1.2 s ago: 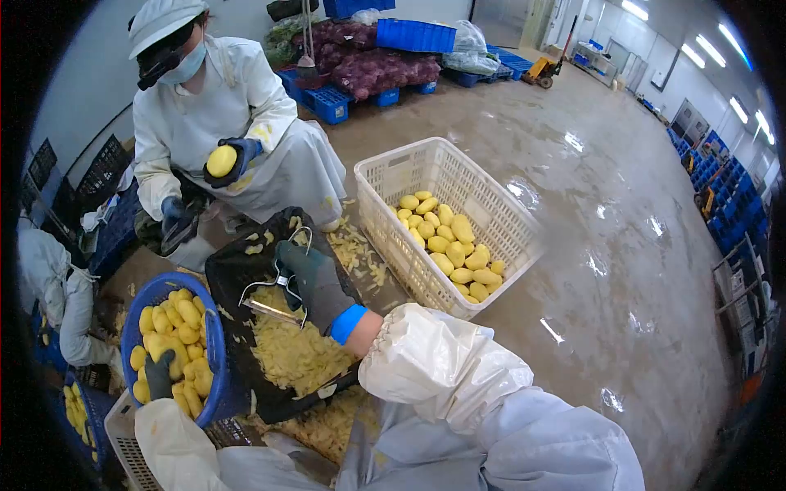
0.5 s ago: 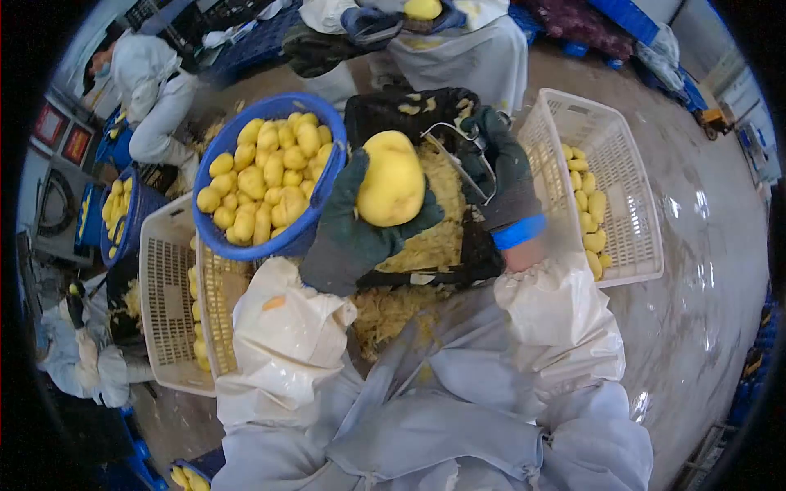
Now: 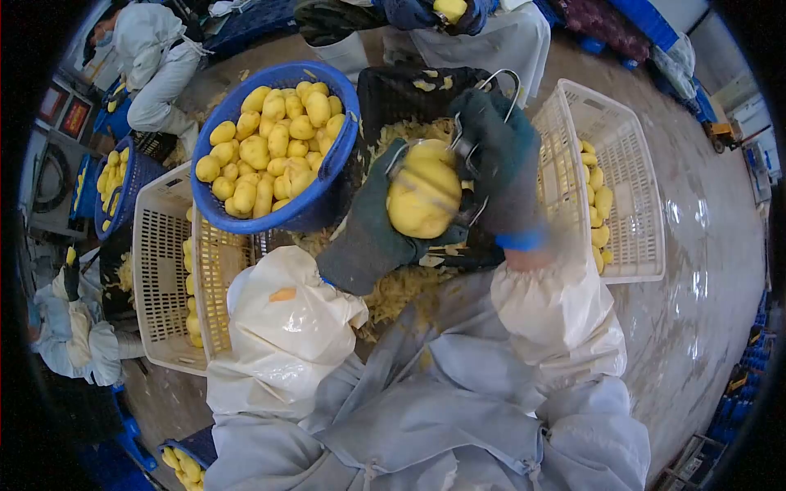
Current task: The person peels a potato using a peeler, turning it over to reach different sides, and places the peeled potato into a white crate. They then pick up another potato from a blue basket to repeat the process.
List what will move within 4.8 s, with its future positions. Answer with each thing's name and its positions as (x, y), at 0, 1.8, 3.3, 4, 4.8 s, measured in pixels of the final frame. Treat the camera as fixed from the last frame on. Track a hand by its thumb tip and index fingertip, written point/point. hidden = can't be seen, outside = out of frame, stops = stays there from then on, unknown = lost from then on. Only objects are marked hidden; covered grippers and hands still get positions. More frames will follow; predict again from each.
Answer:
metal peeler: (457, 160) (486, 139) (492, 129) (499, 129) (485, 121)
left hand: (389, 146)/(437, 156) (390, 148)/(449, 164) (389, 153)/(436, 166) (386, 143)/(439, 161) (392, 157)/(437, 174)
right hand: (480, 101)/(468, 106) (498, 98)/(495, 109) (491, 111)/(485, 109) (506, 105)/(494, 114) (494, 112)/(484, 127)

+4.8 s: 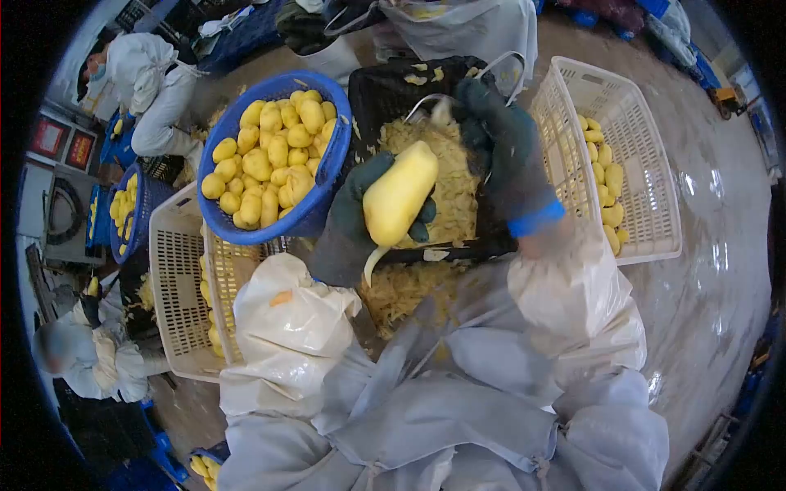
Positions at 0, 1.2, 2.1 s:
large yellow potato: (399, 194) (389, 178) (396, 184)
metal peeler: (461, 108) (423, 157) (471, 118)
left hand: (372, 157)/(419, 168) (414, 197)/(395, 152) (375, 158)/(415, 157)
right hand: (468, 97)/(461, 114) (427, 124)/(423, 135) (465, 97)/(461, 96)

